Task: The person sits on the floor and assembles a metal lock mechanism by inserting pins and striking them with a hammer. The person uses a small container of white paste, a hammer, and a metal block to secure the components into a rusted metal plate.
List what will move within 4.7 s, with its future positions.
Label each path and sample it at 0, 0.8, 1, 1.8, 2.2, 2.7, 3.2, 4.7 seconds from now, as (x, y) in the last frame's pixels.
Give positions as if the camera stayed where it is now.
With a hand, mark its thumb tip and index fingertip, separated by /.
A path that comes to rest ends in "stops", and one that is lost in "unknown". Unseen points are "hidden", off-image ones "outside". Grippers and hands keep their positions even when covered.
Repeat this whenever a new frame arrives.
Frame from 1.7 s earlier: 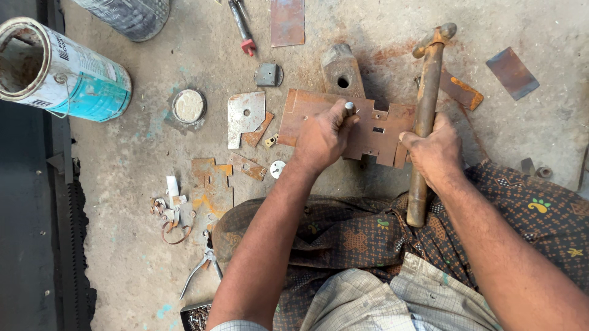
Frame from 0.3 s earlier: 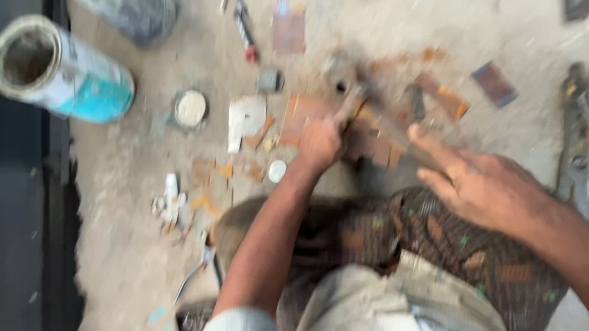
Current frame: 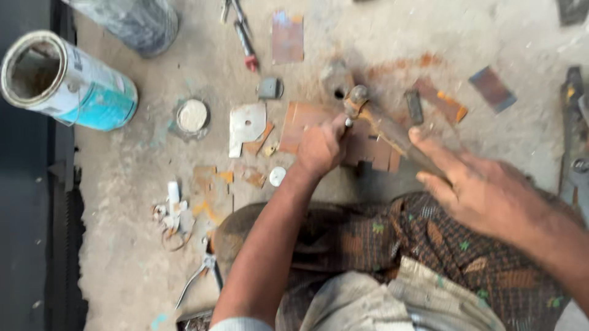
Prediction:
ball-peen hammer with wooden handle: (396, 134) (445, 94) (473, 82) (505, 84) (391, 110) (334, 172) (408, 111) (398, 115)
large rusted metal plate with holes and notches: (342, 136) (350, 122) (372, 98) (404, 77) (357, 97) (336, 136) (357, 144) (368, 139)
steel rod punch: (348, 124) (361, 116) (338, 75) (376, 167) (391, 202) stops
left hand: (347, 135)/(345, 124) (360, 121)/(358, 112) (339, 93)/(345, 91) (362, 201)/(358, 193) (327, 165)/(339, 175) (314, 139)/(318, 140) (335, 112)/(337, 117) (341, 111)/(344, 112)
right hand: (417, 186)/(415, 130) (408, 128)/(424, 103) (430, 110)/(453, 85) (461, 89)/(494, 66) (386, 138)/(391, 131) (354, 186)/(354, 163) (413, 142)/(424, 107) (399, 137)/(403, 103)

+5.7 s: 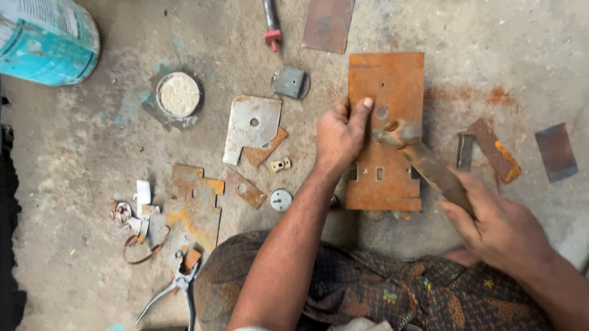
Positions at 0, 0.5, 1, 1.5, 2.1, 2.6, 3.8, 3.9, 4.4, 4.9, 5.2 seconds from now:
ball-peen hammer with wooden handle: (434, 173) (457, 178) (485, 178) (432, 170) (578, 116) (576, 125) (444, 149) (451, 143) (446, 145) (489, 155) (474, 171)
large rusted metal plate with holes and notches: (385, 131) (385, 130) (384, 127) (383, 127) (420, 119) (374, 171) (376, 159) (377, 158) (382, 157) (382, 138) (384, 135)
left hand: (366, 101)/(364, 100) (367, 98)/(365, 98) (366, 98)/(360, 100) (363, 100)/(361, 100) (416, 170)/(398, 147) (400, 179)/(389, 148) (375, 133)/(347, 138) (376, 133)/(346, 137) (377, 130)/(361, 131) (375, 113)/(363, 111) (377, 107)/(367, 104)
right hand: (448, 213)/(459, 174) (456, 216)/(469, 191) (444, 206)/(451, 195) (444, 209)/(461, 184) (517, 169)/(528, 142) (503, 166)/(505, 164) (444, 186)/(458, 167) (441, 183)/(459, 164) (451, 180)/(471, 167) (483, 204)/(499, 192) (462, 215)/(475, 198)

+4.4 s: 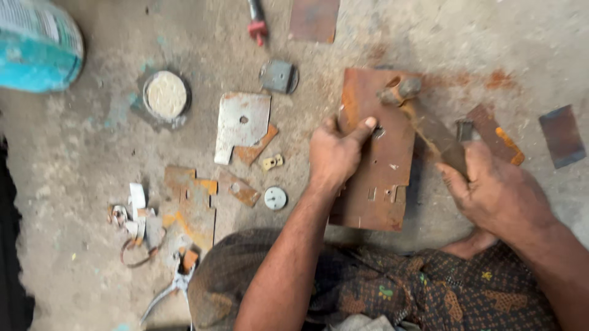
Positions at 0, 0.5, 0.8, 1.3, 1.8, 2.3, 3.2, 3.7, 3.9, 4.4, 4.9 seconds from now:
ball-peen hammer with wooden handle: (437, 136) (484, 145) (465, 164) (437, 166) (492, 134) (440, 168) stops
large rusted metal plate with holes and notches: (377, 149) (376, 129) (379, 127) (385, 125) (385, 125) (390, 119) (399, 86) (406, 63) (362, 79) (375, 199) (298, 251)
left hand: (371, 122)/(356, 122) (368, 104)/(356, 102) (370, 97)/(361, 95) (373, 97)/(362, 92) (374, 94)/(361, 90) (367, 86)/(355, 88) unknown
right hand: (450, 170)/(470, 155) (483, 193)/(501, 179) (461, 206)/(475, 187) (453, 211)/(477, 197) (487, 176)/(509, 164) (439, 229)/(433, 216) (399, 214)/(407, 215) (395, 216)/(398, 206) (378, 218)/(382, 207) (413, 198)/(411, 185) (384, 220)/(385, 202)

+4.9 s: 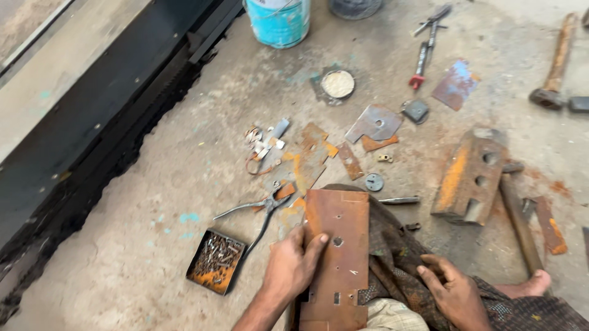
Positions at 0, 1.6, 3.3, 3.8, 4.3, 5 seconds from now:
large rusted metal plate with holes and notches: (337, 259) (346, 251) (335, 247) stops
small rusty rectangular strip with centre hole: (350, 160) (353, 168) hidden hidden hidden (333, 237)
left hand: (325, 236)/(311, 240) (340, 265)/(321, 266) (197, 268)/(198, 266) (205, 265)/(212, 258) (232, 245)/(245, 251) (233, 242)/(285, 242)
right hand: (422, 270)/(426, 259) (359, 183)/(373, 177) unknown

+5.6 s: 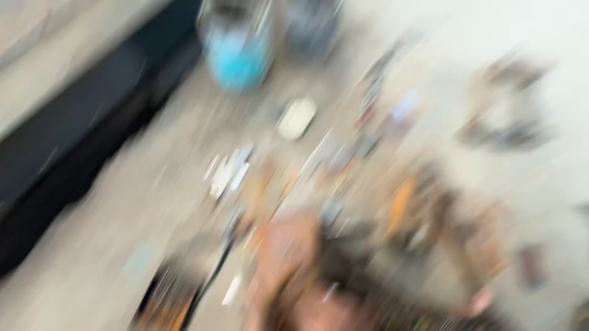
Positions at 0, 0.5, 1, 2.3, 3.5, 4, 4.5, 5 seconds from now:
large rusted metal plate with holes and notches: (287, 271) (280, 279) (291, 283) (280, 297) (283, 298) (283, 298) (280, 283) (380, 306)
small rusty rectangular strip with centre hole: hidden hidden (288, 271) (283, 283) (284, 283) (284, 285) (279, 269) (386, 288)
small metal pin: hidden hidden hidden hidden (284, 256) (285, 260) (280, 242) (394, 257)
left hand: (268, 225)/(297, 211) (264, 265)/(238, 244) (282, 270)/(261, 255) (277, 280)/(277, 271) (281, 280)/(279, 273) (280, 283)/(280, 275) (275, 267)/(278, 259) (382, 281)/(382, 271)
right hand: (292, 307)/(287, 287) (322, 285)/(318, 276) (337, 289)/(333, 280) (290, 281)/(295, 269) (291, 259)/(290, 254) (285, 259)/(291, 256) (327, 238)/(332, 233) (374, 271)/(348, 263)

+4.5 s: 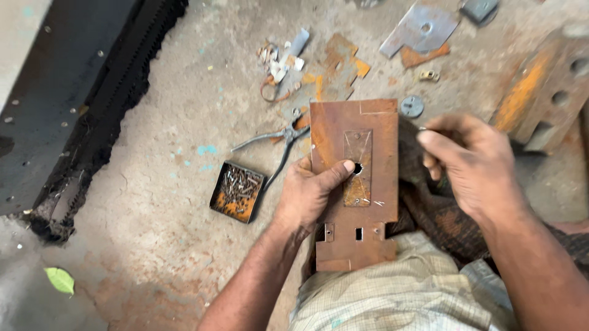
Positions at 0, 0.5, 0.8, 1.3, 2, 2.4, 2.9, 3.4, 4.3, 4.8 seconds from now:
large rusted metal plate with holes and notches: (355, 184) (500, 221) (497, 229) (505, 229) (507, 228) (512, 230) (518, 228) (519, 229) (557, 296) outside
small rusty rectangular strip with centre hole: (357, 168) (513, 201) (510, 208) (516, 212) (518, 215) (522, 217) (529, 217) (529, 215) outside outside
small metal pin: (358, 138) (538, 162) (535, 171) (540, 172) (539, 176) (546, 177) (554, 179) (556, 176) hidden hidden
small metal pin: (422, 129) hidden hidden hidden hidden (519, 284) (485, 259) (504, 256) (521, 296) hidden
left hand: (351, 166)/(353, 157) (513, 192)/(508, 179) (512, 201)/(504, 185) (514, 206)/(505, 190) (515, 211)/(504, 195) (517, 214)/(511, 196) (525, 218)/(519, 197) (524, 214)/(518, 196) outside outside
right hand: (423, 135)/(428, 129) (478, 179)/(439, 167) (483, 186)/(437, 171) (488, 190)/(454, 181) (557, 273)/(545, 258) (542, 294)/(535, 280) (501, 275)/(498, 259) (533, 264)/(545, 258) outside outside

